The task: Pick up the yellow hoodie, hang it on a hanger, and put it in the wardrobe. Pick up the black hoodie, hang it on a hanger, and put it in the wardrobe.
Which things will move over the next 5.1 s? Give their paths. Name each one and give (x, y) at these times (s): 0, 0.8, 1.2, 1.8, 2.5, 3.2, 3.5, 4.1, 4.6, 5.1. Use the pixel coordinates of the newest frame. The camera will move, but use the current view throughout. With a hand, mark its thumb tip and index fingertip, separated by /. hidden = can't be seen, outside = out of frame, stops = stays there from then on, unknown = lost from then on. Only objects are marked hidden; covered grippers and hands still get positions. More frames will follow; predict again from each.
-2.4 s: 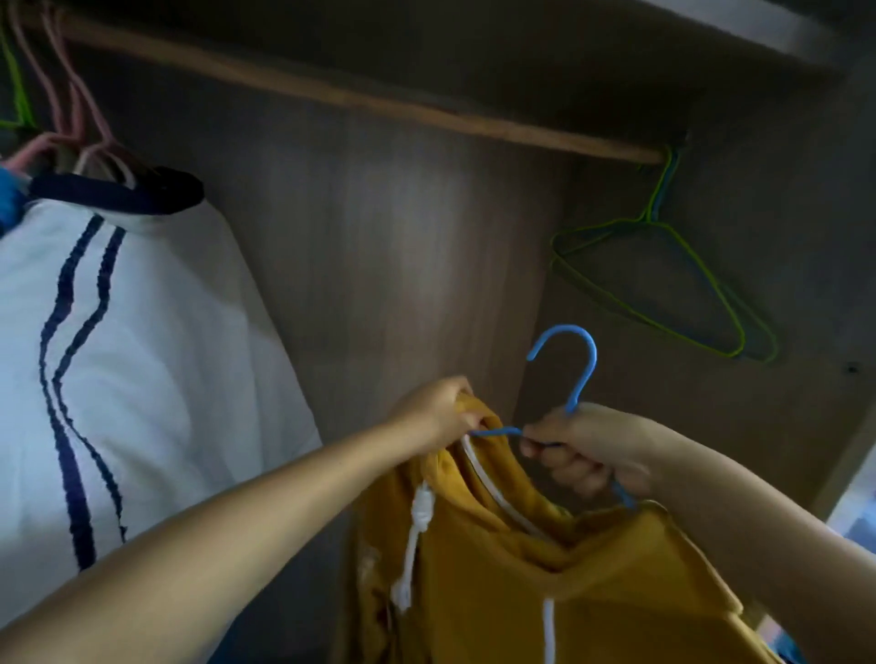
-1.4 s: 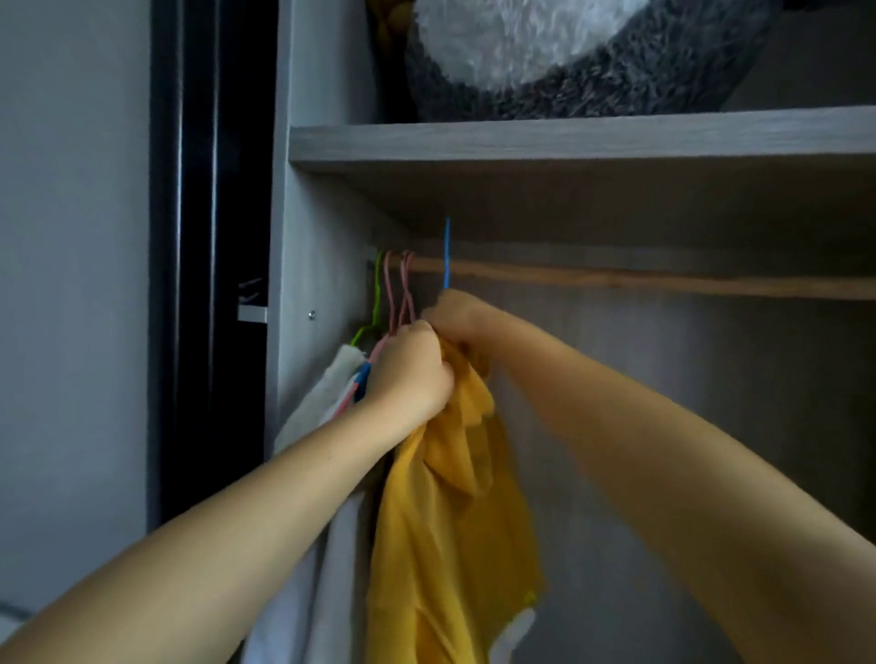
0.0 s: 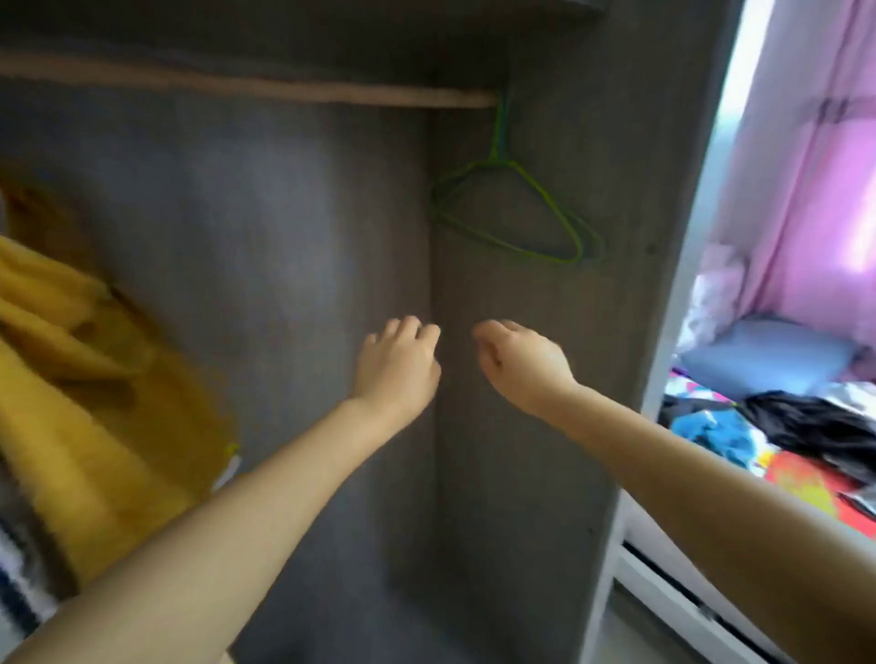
black and blue sweatshirt: (714, 431) (714, 431) (714, 431) (714, 431) (714, 431) (701, 428) (731, 388) (851, 337) outside outside
left hand: (429, 353)/(432, 329) outside (841, 517)/(835, 514) (744, 426)/(742, 432) (664, 393)/(664, 394) (676, 403)/(674, 401) (704, 368)/(704, 378) (782, 339)/(788, 364) (764, 380)/(756, 416) (755, 500)/(747, 510)
right hand: (483, 342)/(474, 330) outside outside (835, 442)/(823, 447) (728, 408)/(723, 407) (723, 407)/(726, 406) (745, 355)/(743, 364) (815, 300)/(825, 299) (854, 342)/(865, 342) (850, 409)/(850, 411)

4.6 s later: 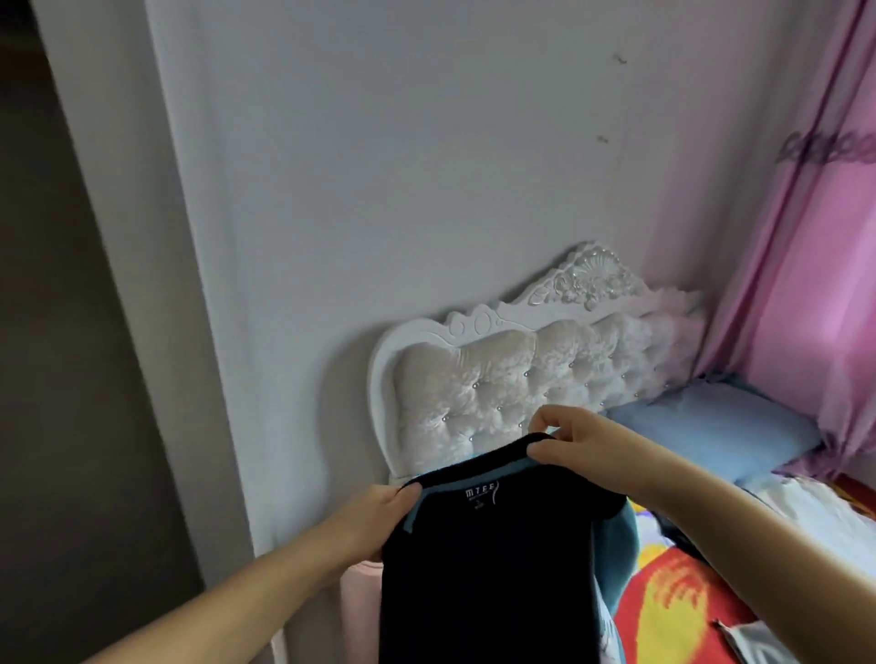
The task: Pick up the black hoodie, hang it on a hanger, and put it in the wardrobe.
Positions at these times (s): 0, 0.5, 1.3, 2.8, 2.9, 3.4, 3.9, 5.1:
black and blue sweatshirt: (500, 568) outside outside outside outside outside outside outside
lime green hanger: hidden (169, 175) (169, 175) (134, 150) (127, 147) outside outside outside
left hand: (424, 477)/(420, 524) outside outside outside outside outside outside outside
right hand: (524, 448)/(531, 452) (314, 573)/(300, 578) outside (138, 139)/(155, 138) (133, 126)/(150, 129) outside outside outside

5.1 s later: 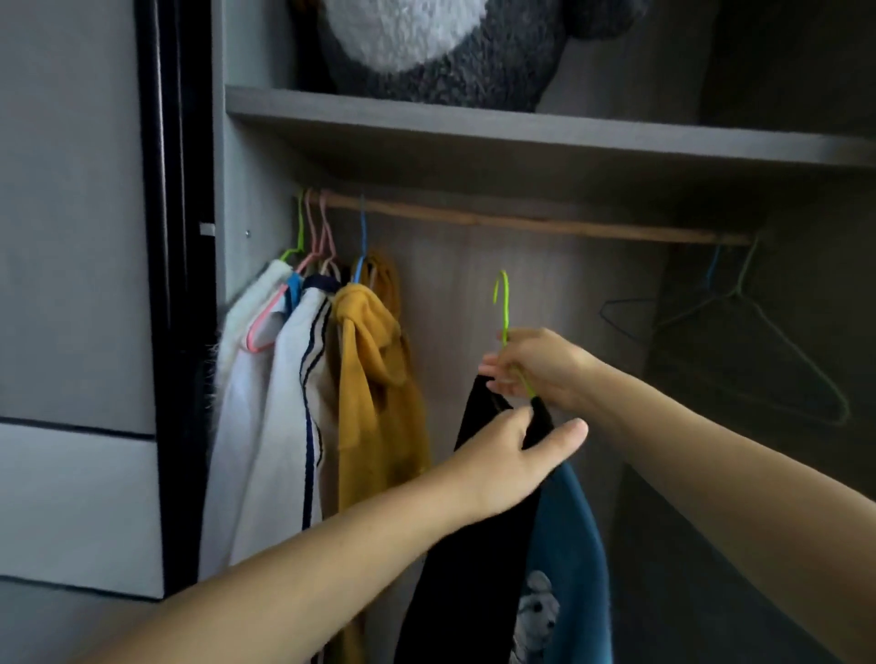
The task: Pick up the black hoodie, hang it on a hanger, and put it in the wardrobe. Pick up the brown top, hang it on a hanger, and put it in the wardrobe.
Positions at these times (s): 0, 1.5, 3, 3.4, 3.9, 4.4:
black and blue sweatshirt: (506, 561) (361, 449) stops
lime green hanger: (506, 342) (373, 260) stops
left hand: (586, 425)/(561, 412) (424, 346)/(433, 313) unknown
right hand: (492, 361)/(488, 340) (453, 323)/(452, 316) unknown

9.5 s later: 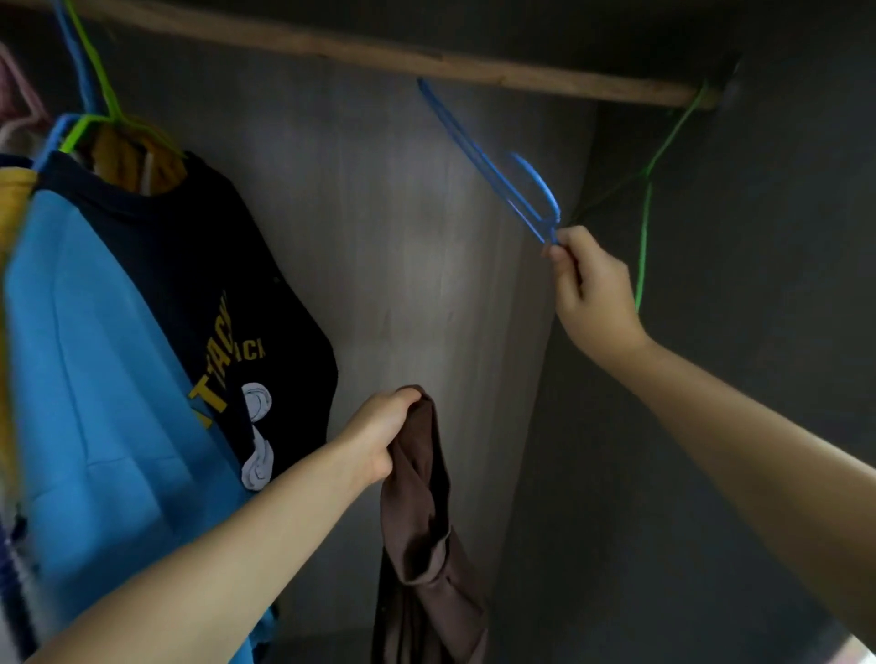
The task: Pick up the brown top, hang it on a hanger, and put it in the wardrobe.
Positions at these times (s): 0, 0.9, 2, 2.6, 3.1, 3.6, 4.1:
brown top: (424, 548) outside outside outside (268, 379) (223, 366) (224, 351)
blue hanger: (513, 199) (638, 610) outside (561, 475) (180, 61) (136, 113) hidden
left hand: (420, 395)/(429, 408) (452, 519)/(455, 542) (517, 553)/(533, 579) (507, 506)/(513, 500) (205, 187)/(193, 152) (100, 218)/(118, 162) (458, 399)/(467, 375)
right hand: (555, 249)/(548, 257) (697, 476)/(622, 476) outside (515, 447)/(493, 421) (157, 105)/(188, 48) (120, 148)/(174, 123) (543, 417)/(533, 395)

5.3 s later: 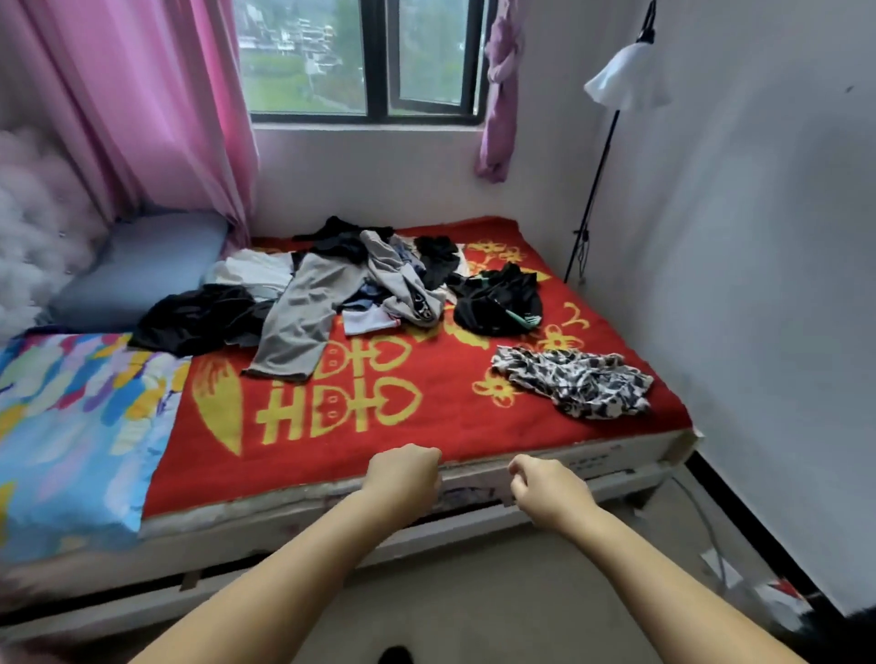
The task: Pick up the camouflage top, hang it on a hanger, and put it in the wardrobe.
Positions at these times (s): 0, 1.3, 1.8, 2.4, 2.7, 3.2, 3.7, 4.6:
camouflage top: (575, 381) (575, 381) (576, 369) (546, 317) (473, 344) (315, 403) (152, 620) hidden
left hand: (430, 461)/(428, 471) (606, 391)/(600, 387) (603, 388)/(607, 388) (530, 277)/(523, 264) (448, 272)/(443, 260) (208, 351)/(141, 316) outside unknown
right hand: (518, 470)/(507, 465) (650, 386)/(645, 390) (629, 364)/(624, 366) (530, 279)/(523, 285) (461, 270)/(442, 265) (311, 259)/(294, 264) (16, 381)/(9, 401) unknown

